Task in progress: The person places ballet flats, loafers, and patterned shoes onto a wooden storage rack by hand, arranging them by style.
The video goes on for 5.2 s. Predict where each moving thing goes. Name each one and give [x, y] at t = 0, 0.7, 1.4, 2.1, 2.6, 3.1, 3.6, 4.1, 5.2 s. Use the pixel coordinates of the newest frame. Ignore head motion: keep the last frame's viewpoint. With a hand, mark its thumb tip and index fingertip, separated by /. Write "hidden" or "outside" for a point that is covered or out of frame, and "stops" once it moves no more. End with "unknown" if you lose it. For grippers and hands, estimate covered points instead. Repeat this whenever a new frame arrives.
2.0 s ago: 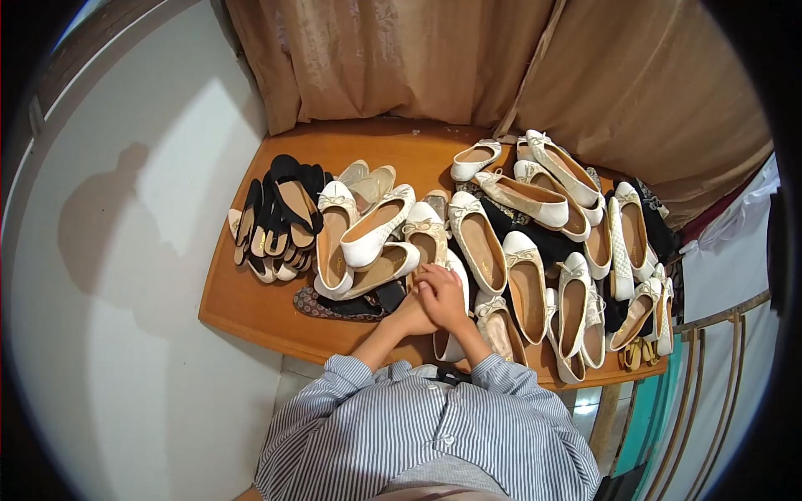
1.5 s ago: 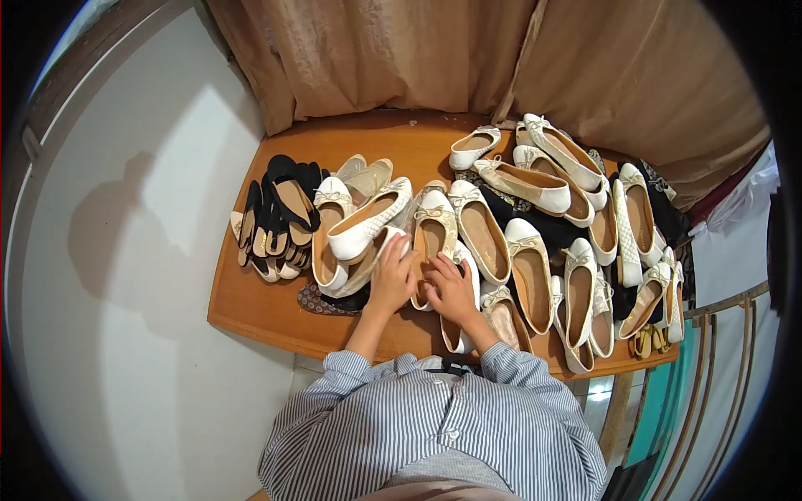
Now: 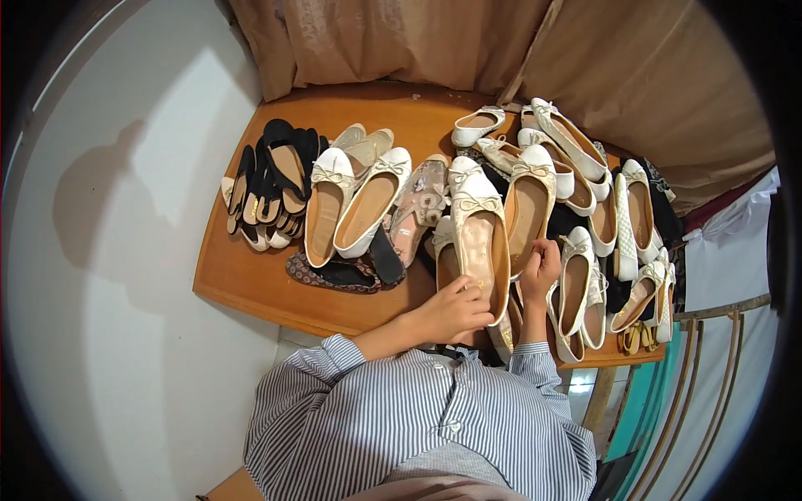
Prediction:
white ballet flat with bow: [480, 238] [423, 195] [424, 175] [418, 174] stops
white ballet flat with bow: [529, 210] [460, 199] [466, 186] [465, 184] [459, 179] [459, 177] [459, 177] hidden hidden
left hand: [476, 327]/[486, 319] [414, 251]/[421, 241] [426, 244]/[433, 229] [415, 238]/[424, 220] [423, 233]/[428, 215] [422, 234]/[427, 214] [423, 233]/[427, 212] [421, 227]/[425, 208] [419, 226]/[420, 218]
right hand: [538, 251]/[534, 245] [476, 232]/[473, 227] [486, 218]/[491, 198] [467, 211]/[481, 192] [467, 210]/[477, 183] stops

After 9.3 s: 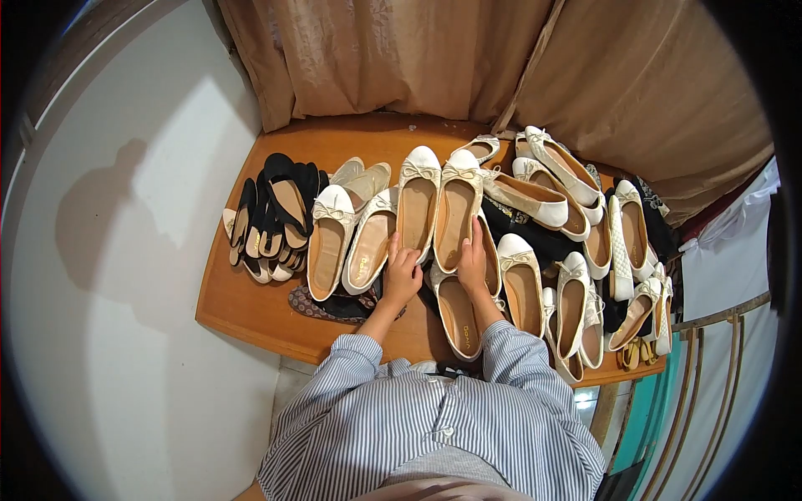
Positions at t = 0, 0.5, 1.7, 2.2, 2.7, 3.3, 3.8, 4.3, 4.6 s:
white ballet flat with bow: [417, 203] [430, 190] [717, 427] hidden hidden hidden hidden hidden hidden
white ballet flat with bow: [466, 203] [475, 196] [708, 446] hidden hidden hidden hidden hidden hidden
left hand: [415, 265]/[418, 253] [433, 257]/[436, 246] [681, 440]/[693, 439] unknown

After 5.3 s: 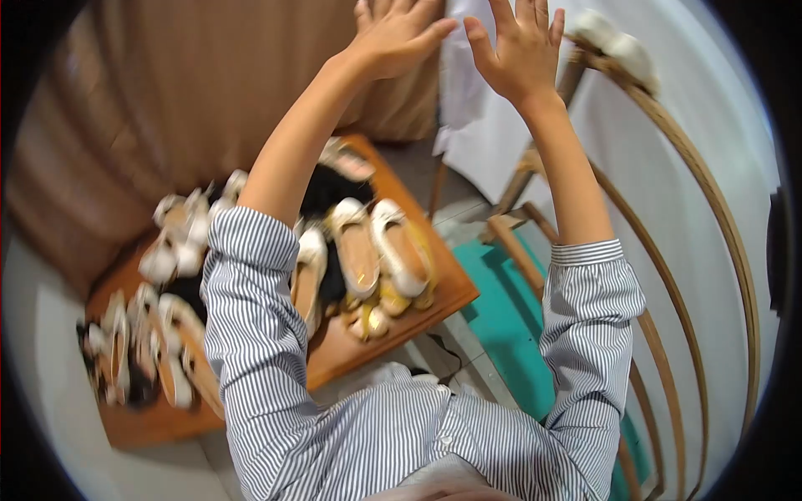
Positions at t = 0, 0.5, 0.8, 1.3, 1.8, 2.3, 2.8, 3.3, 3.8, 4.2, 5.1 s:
cream ballet flat with bow: [240, 251] [240, 251] [234, 213] [236, 220] [180, 248] [170, 305] [165, 302] [123, 299] stops
white quilted ballet flat with bow: hidden [250, 222] [250, 222] [250, 222] [250, 222] [262, 203] [269, 194] [243, 198] [174, 229] [180, 223] [252, 207]
white ballet flat with bow: hidden hidden hidden hidden [235, 245] [265, 233] [249, 214] [216, 215] [180, 269] [170, 248] [178, 249]
left hand: [449, 27]/outside [194, 257]/[178, 227] [236, 283]/[218, 244] [256, 296]/[234, 264] [201, 266]/[185, 255] [202, 312]/[193, 302] [204, 316]/[192, 307] [196, 299]/[174, 285] [178, 261]/[179, 243] [182, 264]/[183, 243] [185, 266]/[198, 255]
right hand: [462, 22]/outside [186, 252]/[171, 226] [230, 242]/[230, 221] [252, 251]/[253, 226] [214, 277]/[206, 253] [278, 248]/[282, 230] [272, 251]/[286, 252] [241, 262]/[255, 264] [198, 270]/[203, 271] [201, 263]/[206, 268] [251, 246]/[256, 237]

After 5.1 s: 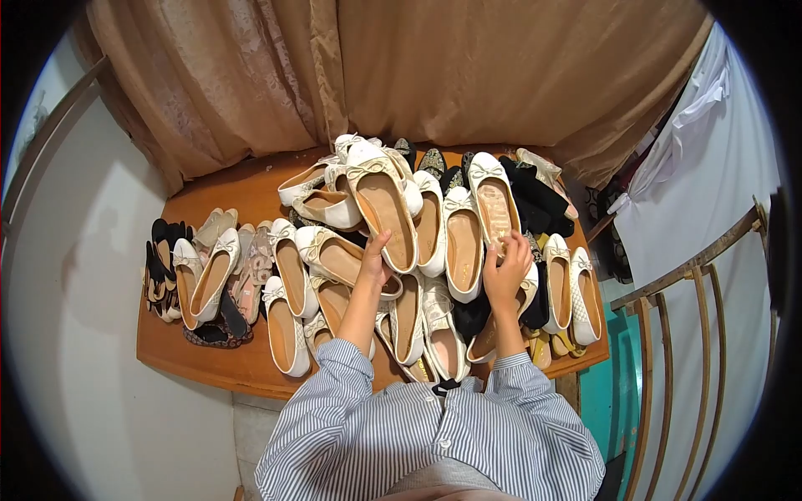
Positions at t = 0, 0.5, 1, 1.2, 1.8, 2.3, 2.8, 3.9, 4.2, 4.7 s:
white ballet flat with bow: [382, 207] [425, 204] [436, 205] [436, 205] [441, 190] [438, 193] [432, 194] [430, 195] [430, 195] [452, 193]
white ballet flat with bow: [354, 194] [348, 189] [359, 203] [367, 204] [389, 192] [388, 198] [372, 211] [364, 209] [383, 199] [403, 192]
left hand: [386, 231]/[396, 221] [405, 222]/[387, 204] [389, 247]/[368, 237] [398, 257]/[385, 245] [398, 273]/[408, 258] [398, 274]/[410, 261] [383, 250]/[368, 237] [360, 248]/[354, 231] [379, 240]/[368, 220] [390, 232]/[384, 209]
right hand: [492, 249]/[502, 243] [443, 233]/[440, 212] [448, 237]/[447, 217] [448, 237]/[448, 216] [448, 237]/[463, 207] [445, 239]/[458, 208] [442, 240]/[454, 208] unknown

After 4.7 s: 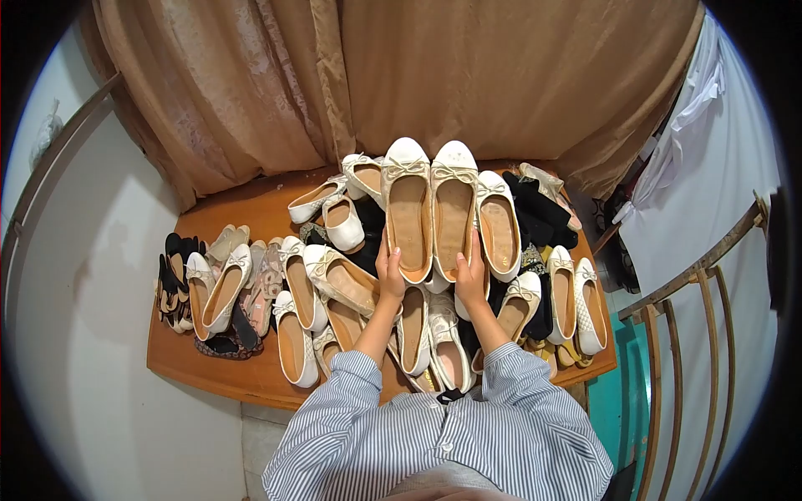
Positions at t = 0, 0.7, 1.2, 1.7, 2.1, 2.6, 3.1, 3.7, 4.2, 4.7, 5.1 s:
white ballet flat with bow: [454, 209] [455, 210] [550, 208] [762, 301] hidden hidden hidden hidden hidden hidden hidden
white ballet flat with bow: [407, 209] [409, 211] [499, 192] [744, 260] hidden hidden hidden hidden hidden hidden hidden
left hand: [395, 247]/[389, 226] [396, 250]/[392, 227] [487, 247]/[473, 202] [711, 373]/[734, 248] unknown
right hand: [461, 256]/[473, 228] [462, 257]/[474, 227] [545, 259]/[564, 231] [724, 352]/[756, 325] unknown

